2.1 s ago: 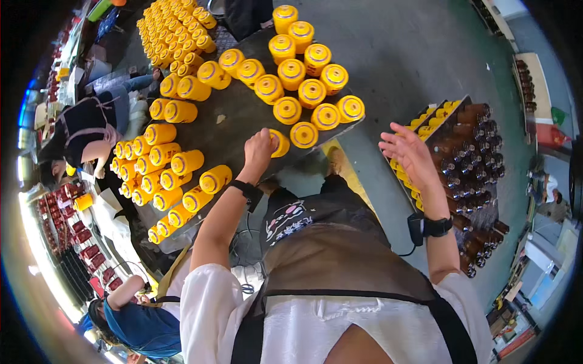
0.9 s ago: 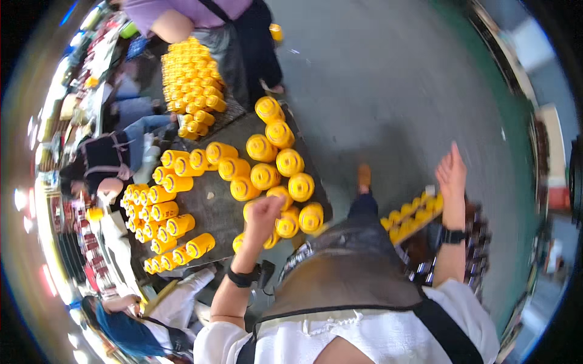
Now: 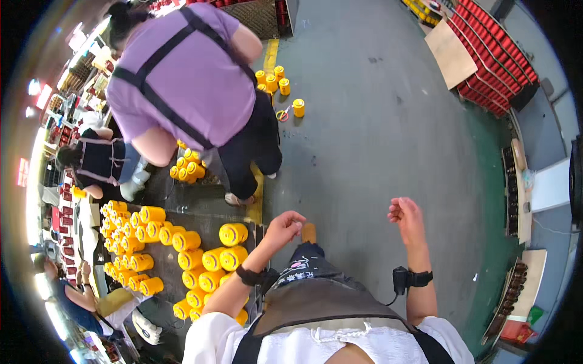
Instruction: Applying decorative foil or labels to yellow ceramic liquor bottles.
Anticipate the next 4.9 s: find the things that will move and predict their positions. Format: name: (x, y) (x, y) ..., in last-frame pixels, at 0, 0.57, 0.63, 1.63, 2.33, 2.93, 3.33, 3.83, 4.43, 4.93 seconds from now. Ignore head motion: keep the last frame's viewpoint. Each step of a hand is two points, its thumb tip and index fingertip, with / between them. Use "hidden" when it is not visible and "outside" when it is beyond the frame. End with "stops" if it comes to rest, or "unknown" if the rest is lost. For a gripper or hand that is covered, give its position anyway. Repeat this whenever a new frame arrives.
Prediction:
yellow ceramic liquor bottle with red characters: hidden hidden hidden hidden (206, 62) (206, 62) (206, 62) (206, 62) (207, 64) (195, 48)
left hand: (300, 225)/(304, 221) (343, 91)/(343, 93) (337, 82)/(337, 84) (262, 16)/(262, 17) (218, 19)/(217, 20) (206, 37)/(206, 38) (206, 46)/(208, 46) (207, 51)/(208, 52) (205, 62)/(210, 62) (199, 45)/(202, 46)
right hand: (403, 199)/(396, 202) (437, 92)/(434, 95) (429, 72)/(426, 75) outside outside (189, 6)/(191, 7) (176, 23)/(177, 23) (172, 35)/(173, 35) (167, 50)/(168, 51) (173, 51)/(174, 52)

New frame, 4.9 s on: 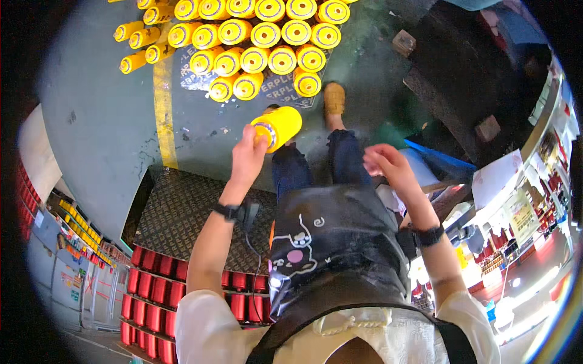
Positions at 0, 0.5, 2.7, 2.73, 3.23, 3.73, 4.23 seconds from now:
yellow ceramic liquor bottle with red characters: (277, 128) (273, 229) (278, 319) (278, 330) (276, 350) (274, 359) outside
left hand: (262, 138)/(253, 132) (188, 251)/(188, 253) outside/(139, 303) outside/(137, 315) outside outside outside
right hand: (370, 152)/(365, 150) (339, 182)/(305, 166) (334, 348)/(369, 290) (320, 350)/(375, 309) (295, 325)/(385, 358) (303, 360)/(357, 330) (302, 355)/(374, 341)

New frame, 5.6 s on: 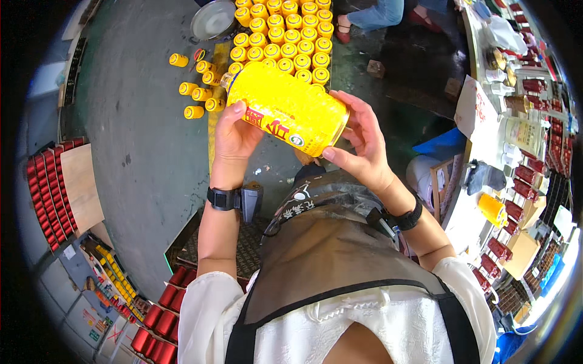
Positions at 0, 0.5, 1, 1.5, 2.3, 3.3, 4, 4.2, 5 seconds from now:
yellow ceramic liquor bottle with red characters: (285, 108) (374, 81) (471, 74) (487, 78) (494, 80) (490, 83) (488, 83) (487, 82) (476, 75)
left hand: (240, 101)/(255, 77) (325, 76)/(330, 41) (459, 37)/(448, 31) (483, 47)/(475, 42) (501, 61)/(491, 54) (499, 64)/(480, 50) (499, 67)/(476, 50) (498, 67)/(474, 50) (480, 57)/(458, 45)
right hand: (323, 156)/(341, 94) (415, 132)/(418, 85) (496, 106)/(478, 86) (505, 111)/(483, 93) (505, 110)/(486, 93) (504, 112)/(480, 95) (500, 110)/(479, 98) (499, 110)/(478, 98) (494, 97)/(470, 90)

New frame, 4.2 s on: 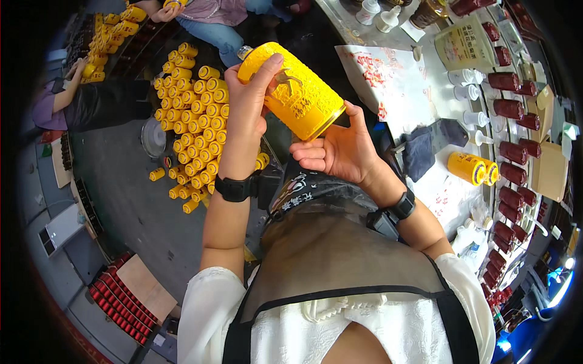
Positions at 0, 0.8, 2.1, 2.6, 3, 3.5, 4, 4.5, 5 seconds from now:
yellow ceramic liquor bottle with red characters: (291, 91) (282, 88) (160, 218) (160, 219) (158, 224) (147, 237) (144, 239) (144, 225) (142, 194)
left hand: (278, 57)/(253, 62) (263, 62)/(246, 68) (137, 217)/(148, 195) (149, 225)/(155, 207) (170, 249)/(157, 218) (157, 257)/(153, 228) (149, 257)/(150, 231) (145, 243)/(146, 221) (137, 202)/(143, 195)
right hand: (350, 98)/(295, 127) (333, 85)/(289, 117) (161, 212)/(169, 201) (160, 236)/(159, 207) (163, 244)/(158, 211) (147, 254)/(145, 230) (140, 246)/(142, 228) (139, 217)/(140, 210) (181, 189)/(189, 184)

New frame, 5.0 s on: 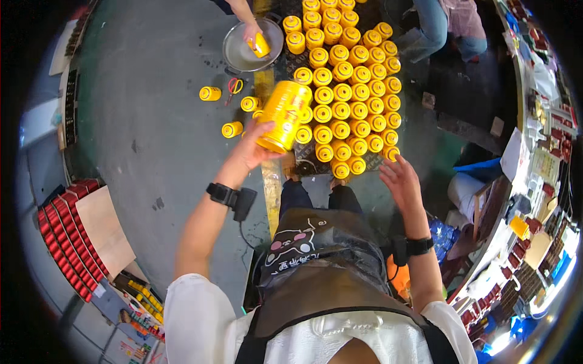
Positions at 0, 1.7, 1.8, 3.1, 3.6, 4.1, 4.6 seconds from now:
yellow ceramic liquor bottle with red characters: (283, 116) (253, 53) (253, 53) (253, 53) (254, 55) (255, 55) hidden
left hand: (270, 125)/(273, 117) (255, 63)/(246, 48) (255, 63)/(247, 48) (254, 65)/(249, 48) stops
right hand: (403, 160)/(394, 155) (345, 197)/(342, 197) (345, 197)/(342, 197) (339, 187)/(337, 188) (340, 181)/(338, 181) stops

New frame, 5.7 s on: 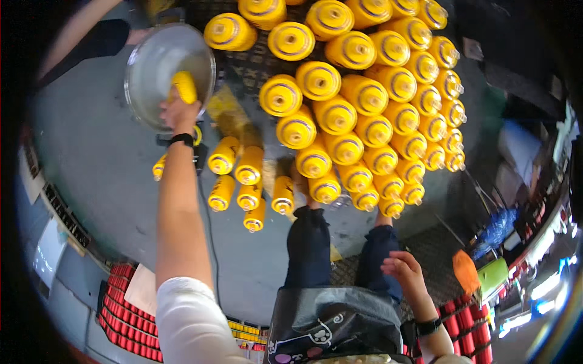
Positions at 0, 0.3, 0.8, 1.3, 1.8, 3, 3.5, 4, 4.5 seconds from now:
yellow ceramic liquor bottle with red characters: (184, 88) (187, 86) (187, 86) (186, 86) (185, 86) (273, 359) outside outside (490, 354)
left hand: (198, 103)/(176, 84) (198, 101)/(177, 83) (200, 101)/(179, 83) (198, 102)/(177, 83) (193, 103)/(174, 82) outside/(255, 322) outside outside/(468, 357) (497, 359)/(508, 342)
right hand: (398, 260)/(394, 255) (397, 260)/(391, 255) (400, 259)/(395, 254) (398, 260)/(393, 255) (400, 262)/(396, 256) outside/(320, 326) outside outside/(476, 329) (496, 354)/(512, 330)

